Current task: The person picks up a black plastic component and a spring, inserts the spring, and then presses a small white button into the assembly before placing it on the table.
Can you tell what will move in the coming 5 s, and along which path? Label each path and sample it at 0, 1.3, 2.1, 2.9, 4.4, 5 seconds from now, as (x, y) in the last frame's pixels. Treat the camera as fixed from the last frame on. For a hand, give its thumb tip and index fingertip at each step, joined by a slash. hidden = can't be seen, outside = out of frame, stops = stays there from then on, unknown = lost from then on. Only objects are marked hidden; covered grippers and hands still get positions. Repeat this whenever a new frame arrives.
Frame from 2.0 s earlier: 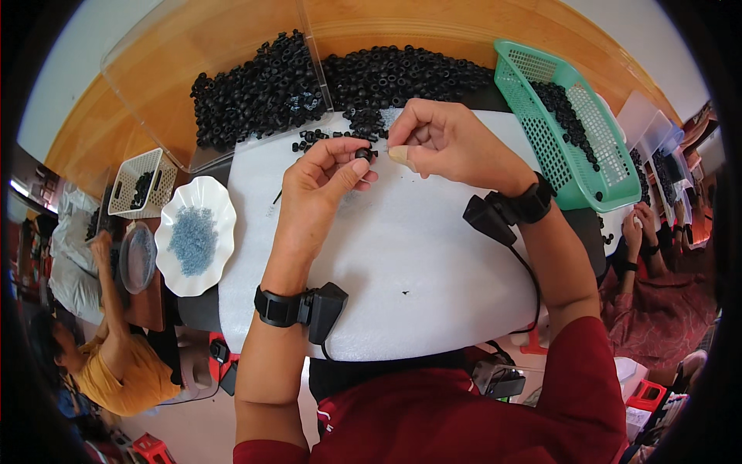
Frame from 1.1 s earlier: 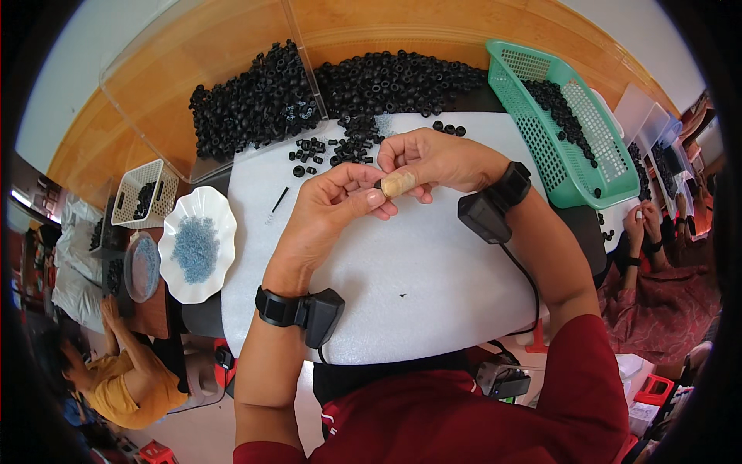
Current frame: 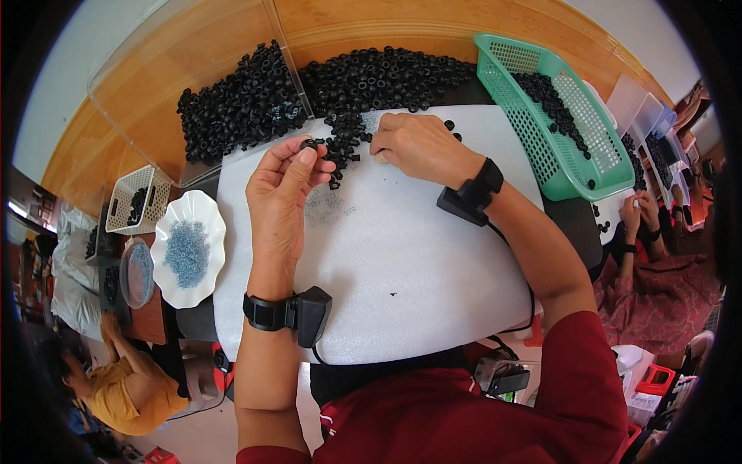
black round plastic cap: (310, 146) (342, 159) (343, 160) (342, 157) (349, 166) (339, 165)
small black plastic insert: hidden (356, 145) (355, 148) (356, 140) (358, 164) hidden
left hand: (308, 150)/(309, 140) (342, 167)/(346, 152) (343, 168)/(347, 152) (340, 164)/(347, 149) (350, 175)/(351, 159) (340, 173)/(345, 154)
right hand: (387, 152)/(383, 152) (369, 146)/(356, 140) (366, 154)/(349, 140) (367, 128)/(357, 131) (365, 154)/(357, 165) (356, 149)/(349, 171)

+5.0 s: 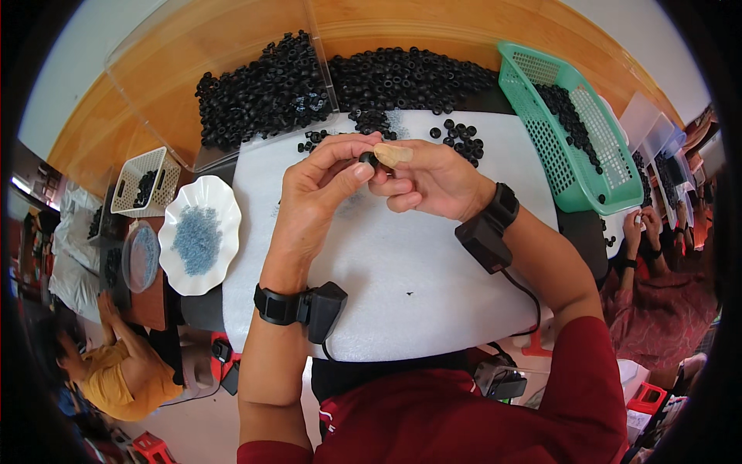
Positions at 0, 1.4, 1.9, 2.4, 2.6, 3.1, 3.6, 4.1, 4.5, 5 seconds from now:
small black plastic insert: hidden hidden hidden hidden (377, 155) (385, 160) (389, 169) (375, 160) (378, 152) (384, 162)
left hand: (368, 168)/(374, 149) (382, 172)/(389, 146) (377, 171)/(385, 142) (377, 168)/(380, 139) (374, 166)/(375, 136) (380, 170)/(384, 138) (386, 176)/(392, 146) (375, 168)/(379, 138) (375, 159)/(377, 129) (380, 169)/(385, 138)
right hand: (386, 145)/(378, 167) (402, 148)/(387, 173) (397, 147)/(386, 170) (391, 146)/(388, 165) (388, 149)/(384, 157) (395, 157)/(393, 158) (397, 159)/(380, 174) (389, 154)/(375, 168) (390, 150)/(386, 158) (398, 152)/(385, 163)

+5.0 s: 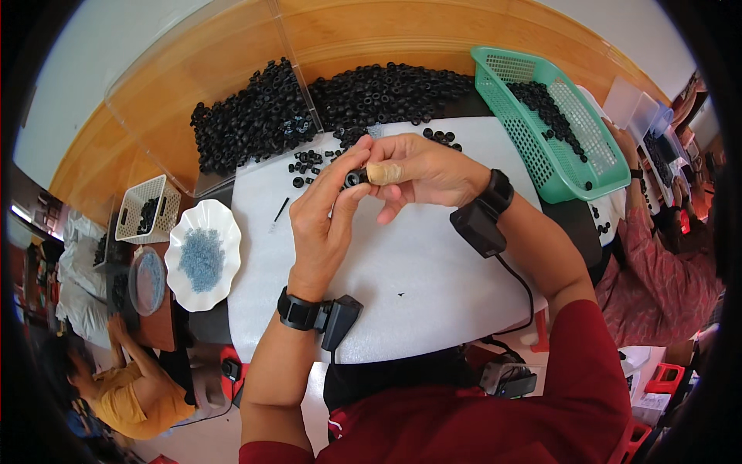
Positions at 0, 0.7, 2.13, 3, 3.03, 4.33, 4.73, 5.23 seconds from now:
left hand: (360, 182)/(363, 153) (364, 192)/(370, 165) (361, 185)/(359, 161) (361, 181)/(360, 162) (361, 181)/(361, 162) (368, 187)/(361, 172) (366, 188)/(363, 173) (362, 180)/(363, 166)
right hand: (374, 165)/(365, 176) (373, 179)/(360, 196) (371, 162)/(361, 186) (381, 169)/(363, 161) (382, 170)/(363, 162) (369, 149)/(387, 189) (363, 158)/(384, 195) (373, 161)/(386, 171)

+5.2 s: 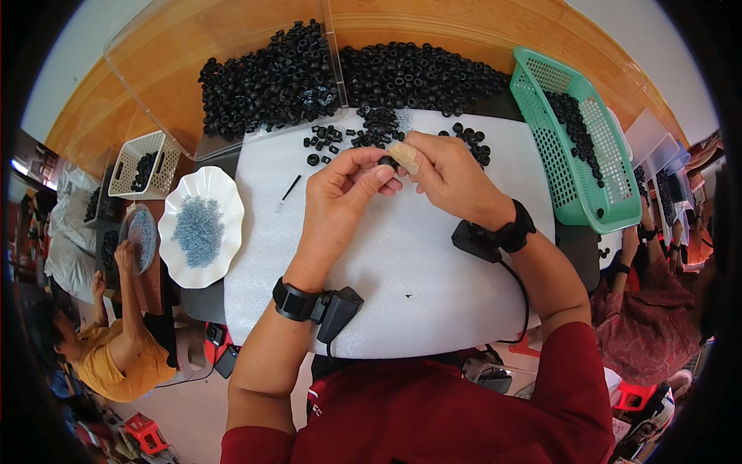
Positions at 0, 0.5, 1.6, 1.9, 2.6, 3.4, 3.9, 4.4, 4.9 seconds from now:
right hand: (402, 152)/(412, 164) (403, 153)/(408, 162) (398, 156)/(410, 169) (396, 164)/(414, 167) (398, 156)/(409, 167) (389, 151)/(387, 186) (404, 133)/(388, 175) (410, 135)/(388, 176) (401, 142)/(394, 178)

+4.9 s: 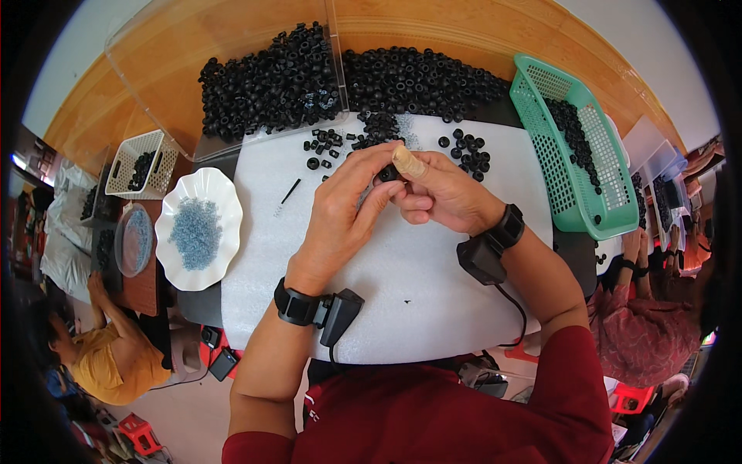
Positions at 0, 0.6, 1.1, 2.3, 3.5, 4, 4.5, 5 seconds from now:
left hand: (393, 183)/(397, 154) (394, 179)/(399, 156) (398, 185)/(404, 150) (387, 179)/(390, 149) (374, 168)/(383, 156) (372, 164)/(384, 155) (372, 165)/(387, 156) (380, 171)/(389, 160)
right hand: (403, 147)/(394, 183) (407, 149)/(395, 181) (412, 151)/(399, 185) (403, 154)/(394, 175) (400, 159)/(391, 156) (405, 154)/(396, 152) (403, 159)/(396, 156) (402, 164)/(400, 162)

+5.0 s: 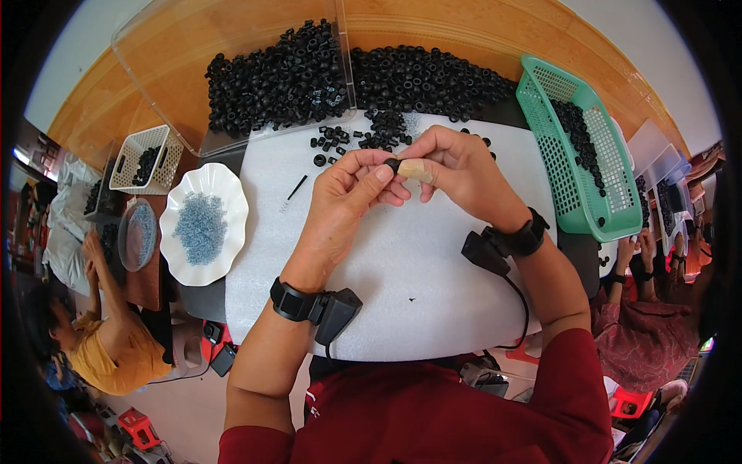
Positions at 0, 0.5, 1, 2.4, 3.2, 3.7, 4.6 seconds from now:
left hand: (387, 168)/(396, 158) (392, 177)/(401, 169) (387, 173)/(394, 164) (389, 176)/(387, 153) (391, 177)/(388, 155) (395, 185)/(396, 167) (399, 188)/(396, 176)
right hand: (409, 162)/(407, 160) (410, 174)/(413, 176) (404, 167)/(403, 176) (401, 158)/(402, 167) (411, 144)/(406, 169) (397, 171)/(418, 175) (400, 154)/(410, 194)

